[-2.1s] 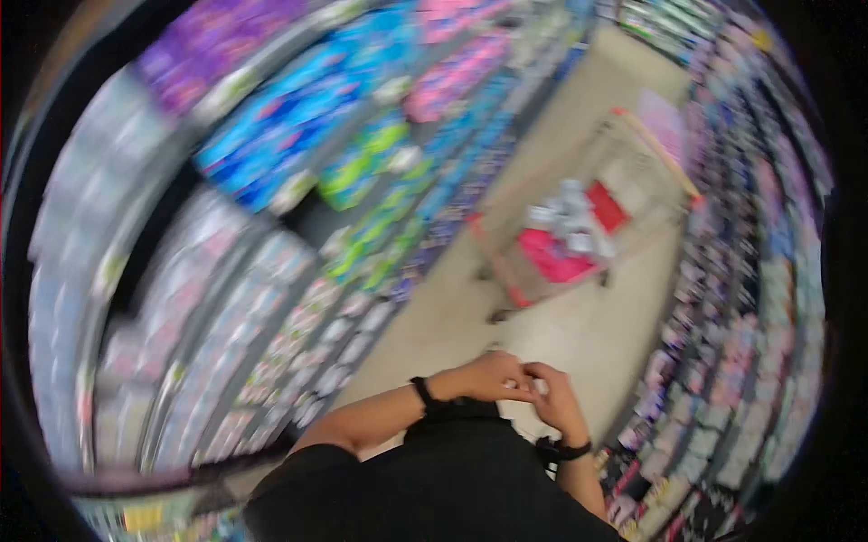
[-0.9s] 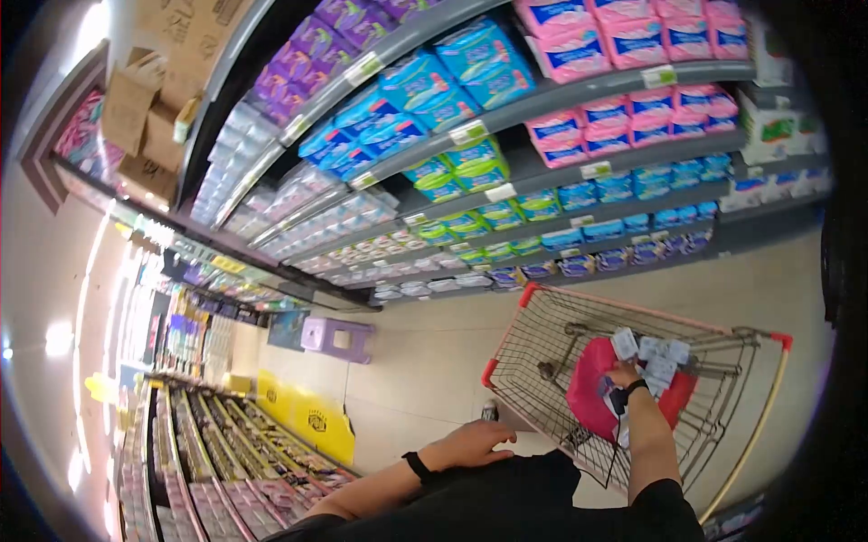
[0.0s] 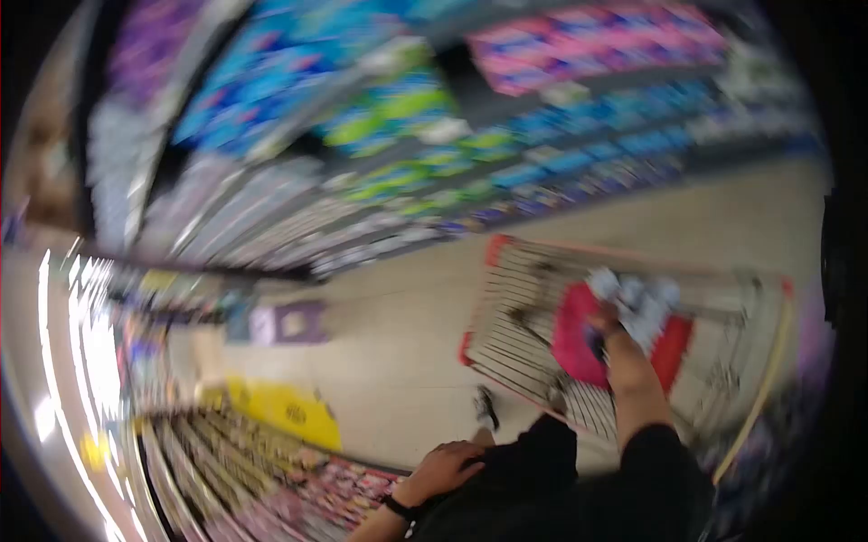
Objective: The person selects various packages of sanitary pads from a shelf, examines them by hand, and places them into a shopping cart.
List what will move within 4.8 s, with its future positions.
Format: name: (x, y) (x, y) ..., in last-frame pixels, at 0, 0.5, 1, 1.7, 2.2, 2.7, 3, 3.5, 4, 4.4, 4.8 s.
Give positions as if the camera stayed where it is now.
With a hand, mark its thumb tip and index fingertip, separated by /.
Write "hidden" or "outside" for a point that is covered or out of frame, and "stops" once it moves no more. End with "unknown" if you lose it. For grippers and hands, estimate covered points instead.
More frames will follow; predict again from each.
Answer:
white and yellow ABC pad pack: (602, 283) (602, 283) (604, 285) (551, 322) (276, 404) (223, 381) (195, 332) (157, 268) (146, 233) (151, 226) (158, 222)
left hand: (482, 465)/(480, 453) (380, 411)/(382, 403) (454, 433)/(457, 424) (449, 415)/(450, 405) (269, 403)/(282, 384) (224, 389)/(222, 384) (207, 344)/(195, 342) (171, 282)/(161, 278) (159, 256)/(147, 241) (162, 252)/(151, 239) (169, 257)/(162, 251)
right hand: (579, 318)/(593, 299) (563, 331)/(573, 330) (595, 307)/(601, 300) (557, 339)/(569, 308) (277, 405)/(265, 387) (237, 379)/(230, 358) (206, 335)/(205, 319) (171, 271)/(165, 255) (161, 242)/(154, 227) (165, 232)/(158, 216) (169, 225)/(160, 213)

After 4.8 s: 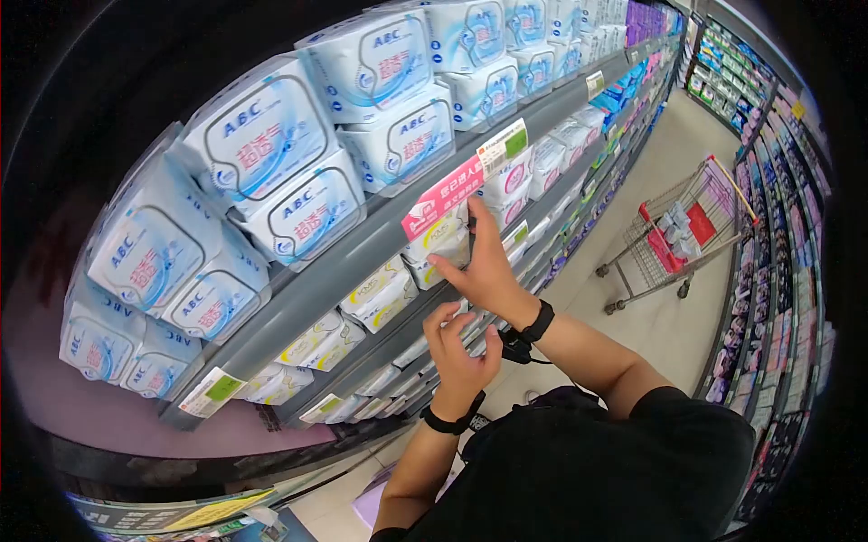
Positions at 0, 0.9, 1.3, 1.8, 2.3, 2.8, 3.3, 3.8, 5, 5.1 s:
white and yellow ABC pad pack: (696, 254) (696, 254) (696, 254) (696, 254) (696, 254) (696, 251) (689, 264) (696, 233) (705, 373) (697, 374)
left hand: (489, 325)/(470, 312) (663, 285)/(660, 286) (725, 275)/(723, 279) (723, 239)/(721, 242) (714, 211)/(712, 213) (687, 217)/(686, 218) (715, 220)/(713, 219) (725, 237)/(724, 236) (706, 378)/(693, 398) (705, 379)/(691, 397)
right hand: (435, 260)/(470, 198) (660, 287)/(656, 282) (719, 277)/(718, 276) (723, 240)/(722, 236) (710, 221)/(707, 217) (695, 255)/(693, 259) (694, 267)/(685, 264) (702, 228)/(697, 226) (720, 350)/(714, 352) (711, 352)/(703, 355)

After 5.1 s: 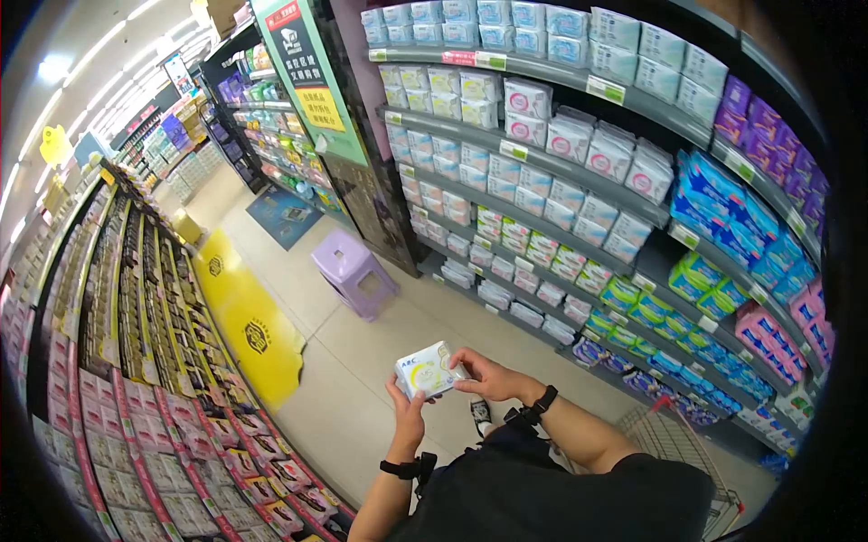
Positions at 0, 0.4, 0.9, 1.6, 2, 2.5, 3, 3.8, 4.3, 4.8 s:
white and yellow ABC pad pack: (430, 371) (483, 264) (611, 153) (462, 119) (473, 111) (479, 110) stops
left hand: (422, 390)/(405, 374) (459, 309)/(460, 300) (480, 264)/(483, 258) (437, 126)/(439, 117) (458, 125)/(453, 110) (464, 121)/(459, 109) (464, 120)/(462, 109) (463, 147)/(465, 130) (492, 255)/(509, 252) (508, 456)/(520, 462)
right hand: (454, 391)/(451, 370) (504, 279)/(505, 266) (619, 156)/(626, 140) (458, 130)/(481, 107) (473, 122)/(492, 107) (480, 123)/(492, 115) (482, 121)/(493, 111) (467, 151)/(478, 133) (478, 256)/(489, 252) (498, 460)/(504, 461)

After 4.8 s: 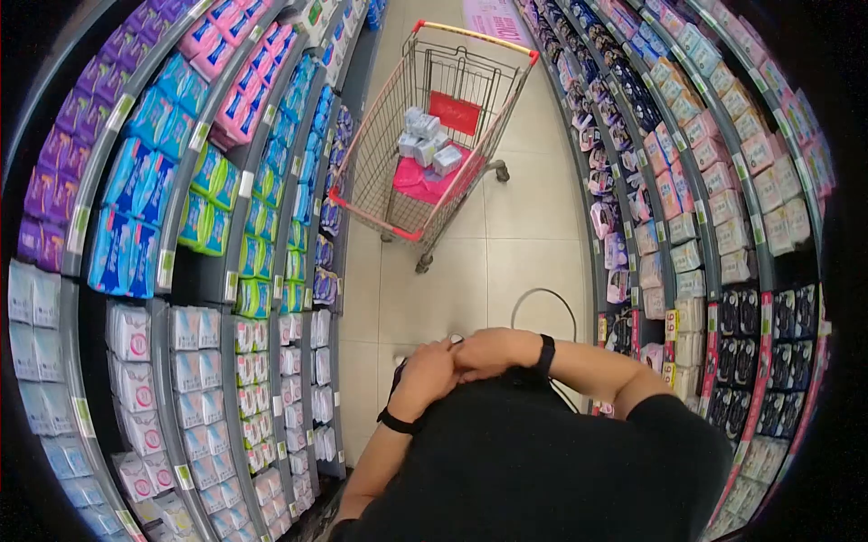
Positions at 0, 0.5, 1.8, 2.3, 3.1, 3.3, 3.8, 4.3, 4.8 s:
white and yellow ABC pad pack: (446, 159) (446, 159) (415, 149) (459, 170) (456, 378) (448, 457) (368, 511) outside (161, 533)
left hand: (455, 368)/(454, 350) (472, 218)/(476, 215) (410, 141)/(400, 143) (460, 164)/(436, 185) (485, 385)/(476, 400) (471, 462)/(460, 475) (401, 508)/(387, 524) outside (196, 538)/outside
right hand: (464, 380)/(462, 368) (521, 270)/(517, 257) (481, 94)/(479, 95) (465, 144)/(442, 143) (466, 356)/(439, 352) (468, 429)/(435, 435) (399, 490)/(353, 493) (273, 533)/(232, 532) (189, 536)/(152, 517)

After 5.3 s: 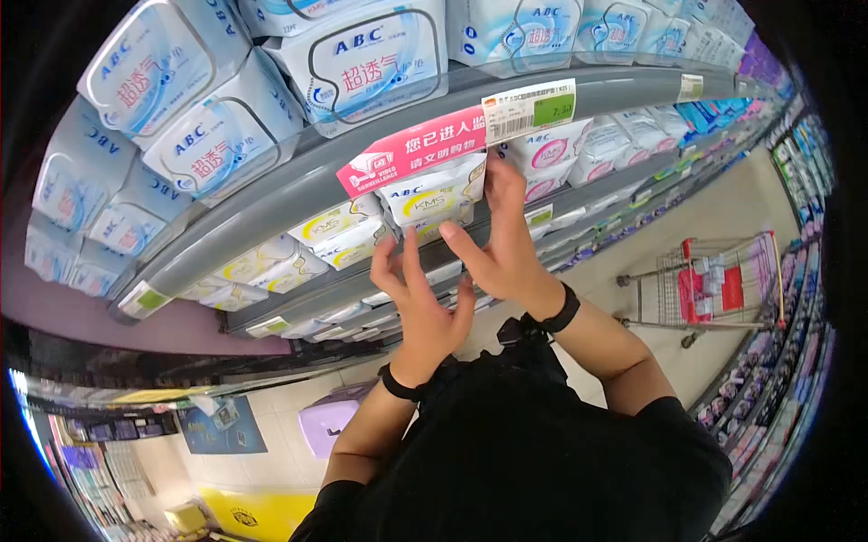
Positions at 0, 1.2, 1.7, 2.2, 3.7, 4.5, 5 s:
white and yellow ABC pad pack: (434, 194) (426, 186) (444, 169) stops
white and pink ABC pad pack: (705, 307) (705, 307) (705, 307) (705, 307) (705, 307) (701, 300) (738, 269)
left hand: (457, 279)/(410, 232) (468, 305)/(436, 257) (517, 328)/(507, 293) (665, 353)/(671, 331) (745, 273)/(743, 268) (742, 291)/(739, 286) (749, 298)/(746, 279)
right hand: (447, 230)/(487, 154) (428, 201)/(475, 131) (522, 275)/(515, 234) (671, 353)/(674, 328) (748, 284)/(745, 274) (703, 299)/(700, 298) (740, 257)/(731, 266)

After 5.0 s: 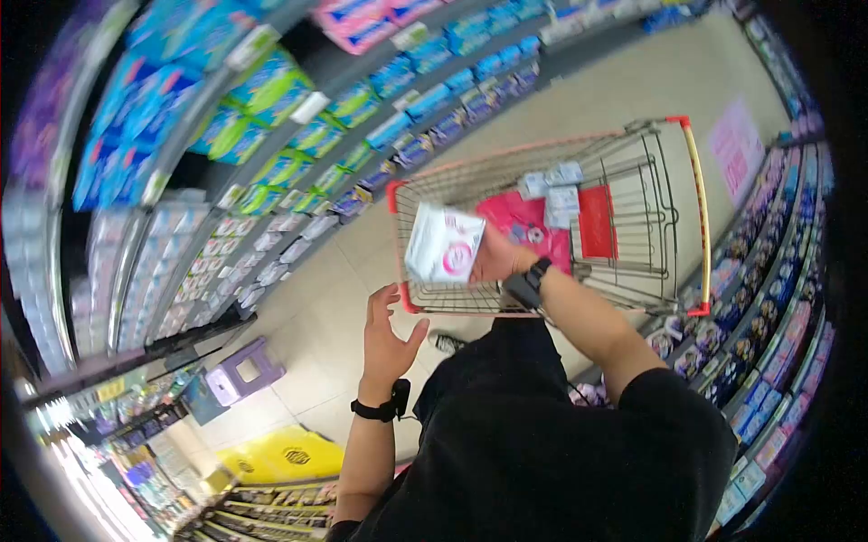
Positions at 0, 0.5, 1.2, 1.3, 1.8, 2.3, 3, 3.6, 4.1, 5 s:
white and pink ABC pad pack: (443, 244) (283, 432) (192, 388) (170, 377) (96, 319) (76, 288) (78, 287) (72, 296) hidden hidden
left hand: (426, 321)/(398, 286) (286, 445)/(260, 439) (197, 402)/(186, 397) (179, 391)/(169, 387) (113, 334)/(99, 332) (102, 315)/(89, 308) (130, 322)/(123, 317) (171, 355)/(159, 333) (346, 455)/(365, 445) (546, 213)/(543, 215)
right hand: (465, 210)/(428, 236) (297, 409)/(295, 404) (216, 389)/(202, 362) (193, 379)/(176, 350) (117, 318)/(95, 290) (82, 276)/(71, 253) (88, 277)/(81, 261) (161, 370)/(157, 356) (324, 474)/(328, 457) (600, 368)/(604, 352)

